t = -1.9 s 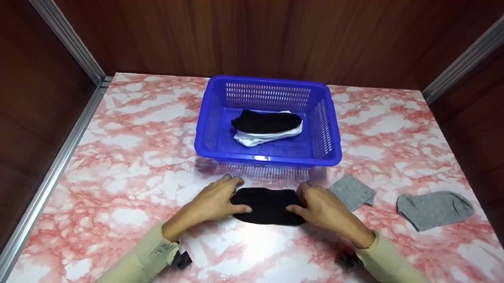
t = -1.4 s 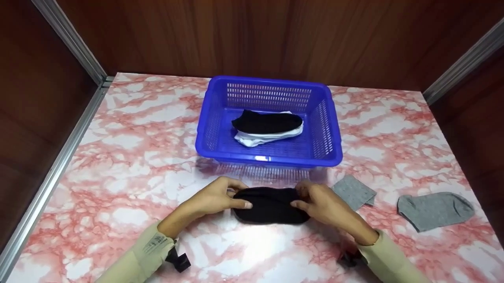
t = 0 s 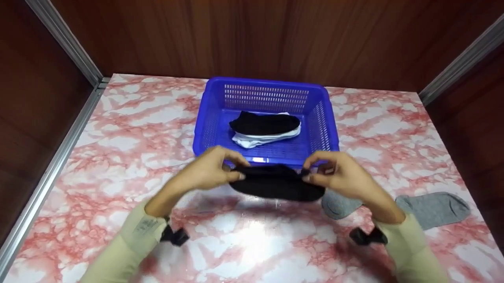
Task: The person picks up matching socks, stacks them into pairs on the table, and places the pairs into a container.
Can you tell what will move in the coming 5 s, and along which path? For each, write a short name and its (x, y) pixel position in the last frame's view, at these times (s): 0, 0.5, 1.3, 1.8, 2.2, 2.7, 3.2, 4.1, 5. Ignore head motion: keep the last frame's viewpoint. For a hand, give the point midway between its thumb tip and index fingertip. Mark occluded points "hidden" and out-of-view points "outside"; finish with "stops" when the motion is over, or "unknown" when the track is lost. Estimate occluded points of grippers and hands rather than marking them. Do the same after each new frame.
black pair of socks: (276, 182) (272, 135) (266, 112) (265, 115) (266, 121) stops
left hand: (252, 169) (253, 127) (247, 102) (249, 106) (249, 115) (249, 116) (248, 117) (244, 100) (217, 101)
right hand: (308, 172) (294, 124) (291, 102) (292, 109) (292, 114) (293, 115) (292, 117) (302, 106) (346, 144)

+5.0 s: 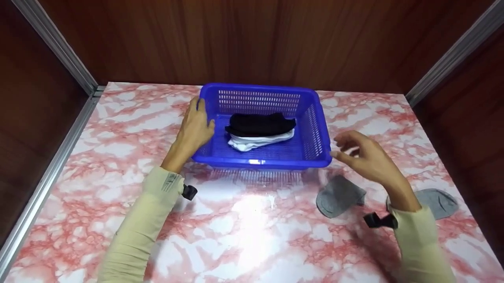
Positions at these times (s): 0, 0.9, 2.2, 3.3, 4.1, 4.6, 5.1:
gray ankle sock: (340, 197) (328, 197) (283, 211) (273, 212) (268, 205) (266, 209) (265, 204)
left hand: (212, 106) (207, 108) (218, 104) (267, 201) (252, 190) (251, 198) (249, 205)
right hand: (336, 144) (341, 187) (306, 200) (291, 201) (293, 194) (295, 206) (293, 206)

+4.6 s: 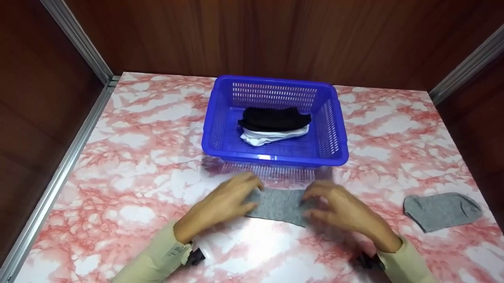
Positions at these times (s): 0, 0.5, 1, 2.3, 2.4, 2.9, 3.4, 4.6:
gray ankle sock: (279, 206) (278, 201) (285, 190) (279, 196) (278, 195) (280, 195) stops
gray ankle sock: (442, 211) (442, 211) (442, 211) (442, 211) (442, 211) (442, 211) (442, 211) (430, 210)
left hand: (263, 194) (261, 201) (262, 194) (252, 191) (252, 191) (253, 187) (245, 151) (228, 93)
right hand: (308, 204) (306, 204) (311, 184) (308, 191) (308, 191) (308, 192) (339, 188) (436, 200)

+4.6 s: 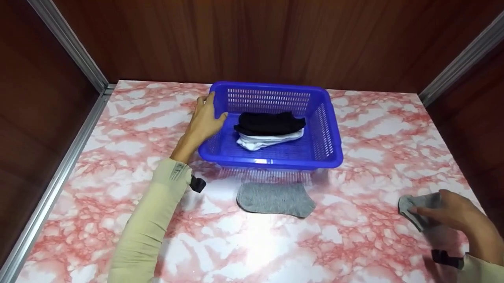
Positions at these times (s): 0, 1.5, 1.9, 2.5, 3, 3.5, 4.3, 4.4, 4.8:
gray ankle sock: (424, 209) (348, 200) (324, 208) (299, 213) (288, 214) (276, 208) (277, 203) (278, 205) (276, 212)
left hand: (223, 99) (222, 101) (223, 100) (282, 151) (285, 200) (275, 196) (262, 191) (258, 196) (259, 203)
right hand: (429, 199) (348, 187) (321, 197) (298, 197) (299, 198) (288, 195) (313, 198) (316, 204) (318, 215)

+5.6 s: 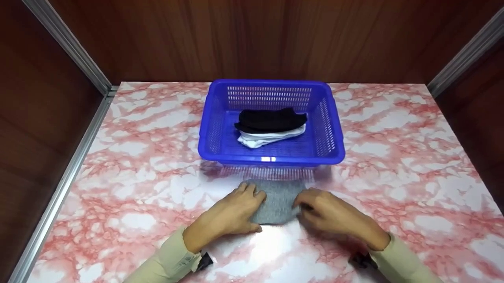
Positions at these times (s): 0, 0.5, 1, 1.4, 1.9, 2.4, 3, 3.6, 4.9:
gray ankle sock: (277, 185) (277, 185) (277, 185) (277, 185) (277, 186) (274, 189) (287, 181) (284, 119) (272, 116)
gray ankle sock: (277, 208) (280, 189) (276, 197) (275, 198) (276, 200) (275, 197) (288, 184) (285, 120) (272, 115)
left hand: (266, 211) (261, 184) (254, 186) (252, 190) (255, 189) (249, 181) (262, 177) (258, 112) (250, 110)
right hand: (303, 208) (312, 177) (309, 184) (309, 193) (307, 191) (307, 189) (316, 168) (315, 103) (299, 105)

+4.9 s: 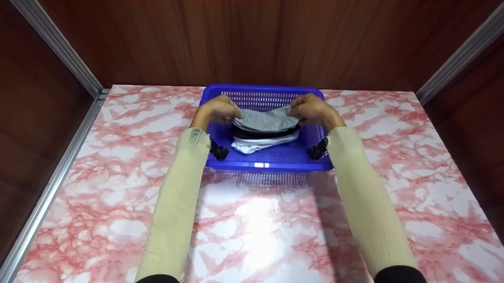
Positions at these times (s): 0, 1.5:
right hand: (292, 111) (287, 122)

